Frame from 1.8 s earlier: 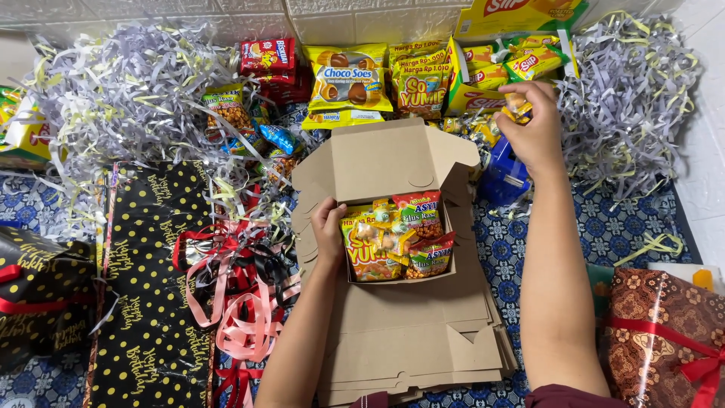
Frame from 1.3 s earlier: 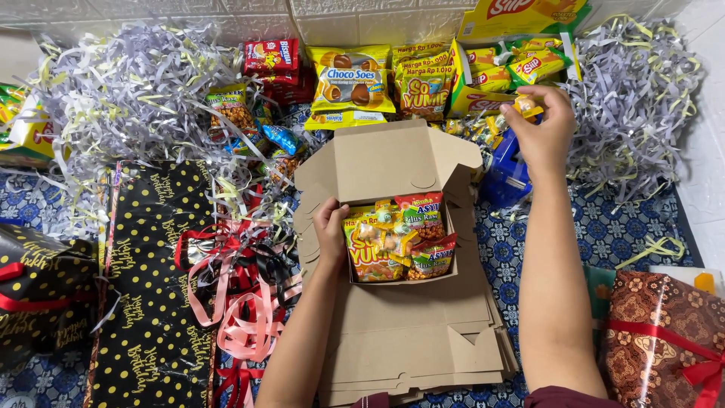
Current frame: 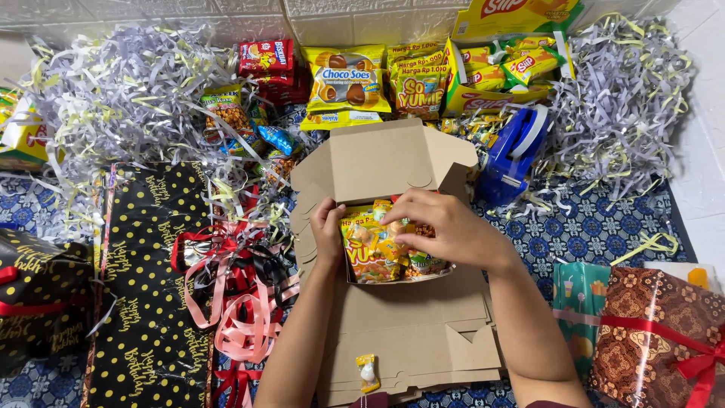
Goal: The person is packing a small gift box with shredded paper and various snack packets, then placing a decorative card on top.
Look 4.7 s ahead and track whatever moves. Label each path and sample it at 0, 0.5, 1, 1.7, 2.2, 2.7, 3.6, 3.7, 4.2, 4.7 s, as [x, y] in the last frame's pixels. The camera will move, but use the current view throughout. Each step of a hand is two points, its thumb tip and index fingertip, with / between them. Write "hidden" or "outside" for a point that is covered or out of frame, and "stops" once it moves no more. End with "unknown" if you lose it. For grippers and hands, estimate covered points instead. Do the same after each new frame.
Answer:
small yellow wrapped candy: [367, 372] [367, 372] [367, 372] [367, 372] [367, 372] [367, 372] [367, 372] [367, 372] [367, 372] [382, 318]
small yellow wrapped candy: [400, 227] [382, 195] [381, 195] [388, 195] [394, 195] [402, 210] [365, 196] [365, 201] hidden hidden
right hand: [397, 236]/[381, 223] [396, 251]/[391, 244] [385, 204]/[383, 191] [384, 252]/[377, 242] [404, 214]/[393, 200] [410, 222]/[396, 208] [366, 202]/[361, 180] [365, 207]/[355, 188] [377, 363]/[351, 352] [378, 348]/[390, 341]

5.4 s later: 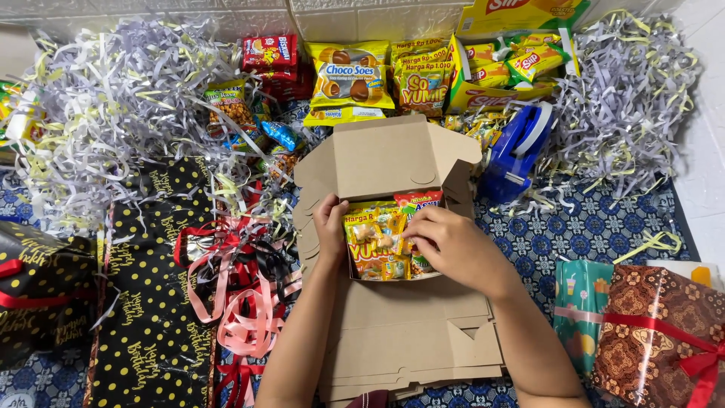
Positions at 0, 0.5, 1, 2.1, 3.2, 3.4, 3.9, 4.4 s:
left hand: [348, 203]/[345, 214] [348, 204]/[345, 214] [345, 208]/[349, 196] [345, 207]/[349, 193] [345, 205]/[350, 198] [345, 206]/[350, 198] [346, 207]/[349, 190] [344, 206]/[347, 189]
right hand: [413, 236]/[406, 239] [408, 230]/[395, 193] [394, 231]/[383, 184] [470, 274]/[473, 270] [497, 154]/[481, 143] [397, 233]/[398, 197] [385, 241]/[384, 208] [389, 243]/[393, 212]

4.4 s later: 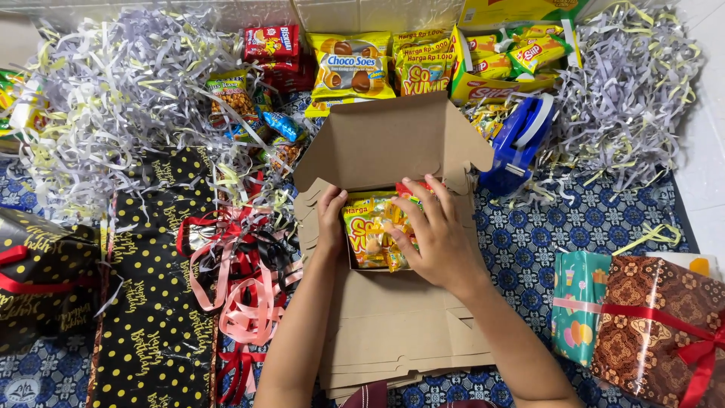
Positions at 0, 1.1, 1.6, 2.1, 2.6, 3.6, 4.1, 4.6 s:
small patterned cardboard gift box: [395, 215] [397, 215] [397, 215] [397, 217] [397, 218] [400, 215] [403, 182] [401, 183]
left hand: [345, 196]/[349, 179] [355, 210]/[346, 173] [354, 209]/[346, 176] [355, 207]/[349, 177] [355, 208]/[351, 181] [318, 196]/[340, 182] [369, 219]/[367, 186] [385, 222]/[382, 197]
right hand: [390, 230]/[395, 200] [406, 231]/[391, 231] [383, 258]/[377, 257] [404, 245]/[397, 244] [405, 238]/[395, 239] [409, 271]/[387, 239] [410, 214]/[385, 203] [408, 229]/[404, 211]

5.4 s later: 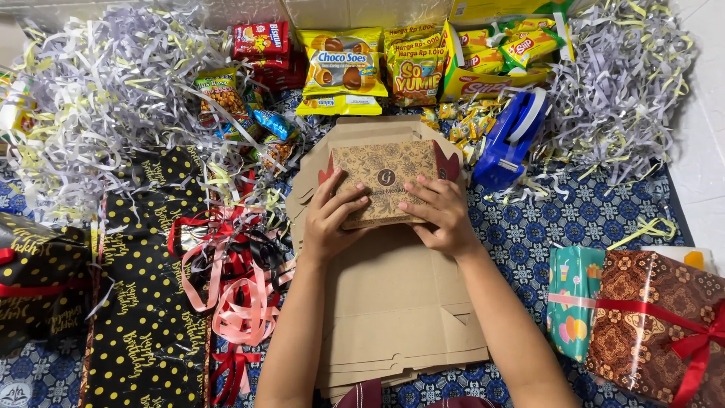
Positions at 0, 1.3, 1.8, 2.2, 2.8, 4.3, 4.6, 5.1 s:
left hand: [377, 222]/[369, 200] [355, 210]/[364, 200] [388, 227]/[382, 203] [389, 223]/[384, 202] [390, 225]/[384, 207] [391, 226]/[361, 188] [388, 222]/[375, 201] [386, 221]/[371, 201]
right hand: [408, 217]/[400, 207] [419, 217]/[409, 192] [419, 215]/[407, 190] [412, 220]/[406, 196] [408, 219]/[407, 199] [430, 194]/[416, 185] [423, 194]/[414, 186] [366, 174]/[362, 143]

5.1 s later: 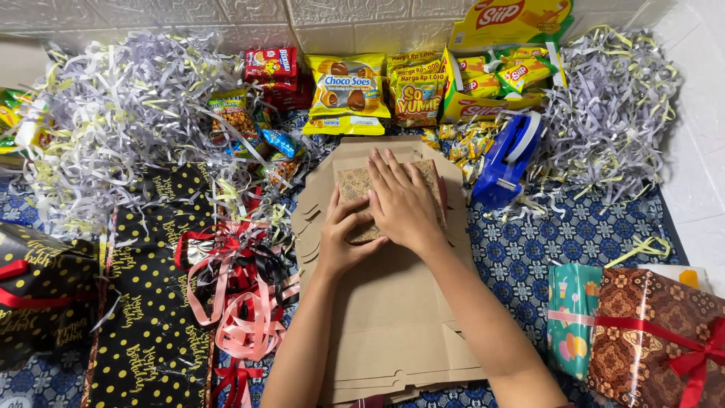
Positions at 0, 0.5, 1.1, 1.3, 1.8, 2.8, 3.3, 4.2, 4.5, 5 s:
small patterned cardboard gift box: [389, 201] [387, 202] [388, 200] [389, 200] [385, 195] [396, 189] stops
left hand: [390, 237]/[375, 218] [389, 237]/[375, 217] [390, 235]/[389, 220] [387, 233]/[386, 217] [345, 209]/[359, 196] [392, 249]/[368, 195] [394, 243]/[374, 196] [393, 244]/[372, 205] [392, 246]/[370, 211] [387, 246]/[371, 224]
right hand: [372, 192]/[367, 162] [388, 189]/[388, 153] [397, 195]/[398, 160] [396, 195]/[402, 159] [406, 217]/[395, 195] [413, 231]/[402, 201] [415, 227]/[405, 199] [422, 225]/[402, 203] [410, 239]/[400, 204] [424, 244]/[401, 238]

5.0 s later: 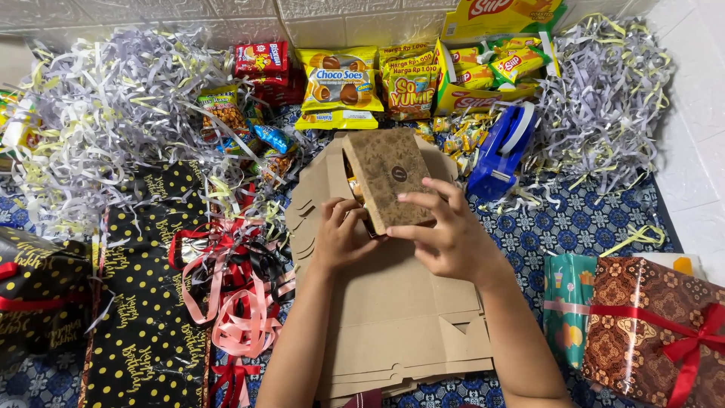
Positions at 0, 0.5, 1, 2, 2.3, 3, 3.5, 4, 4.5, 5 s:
left hand: [381, 241]/[365, 219] [379, 241]/[365, 216] [382, 237]/[365, 217] [380, 231]/[359, 220] [381, 233]/[362, 219] [384, 235]/[365, 219] [376, 234]/[354, 210] [385, 252]/[378, 207] [384, 237]/[366, 195] [381, 227]/[363, 201]
right hand: [418, 238]/[394, 232] [402, 241]/[412, 232] [397, 230]/[393, 199] [409, 221]/[399, 194] [410, 219]/[397, 195] [411, 214]/[395, 198] [409, 221]/[386, 195] [425, 212]/[387, 198] [447, 205]/[416, 208] [402, 232]/[387, 222]

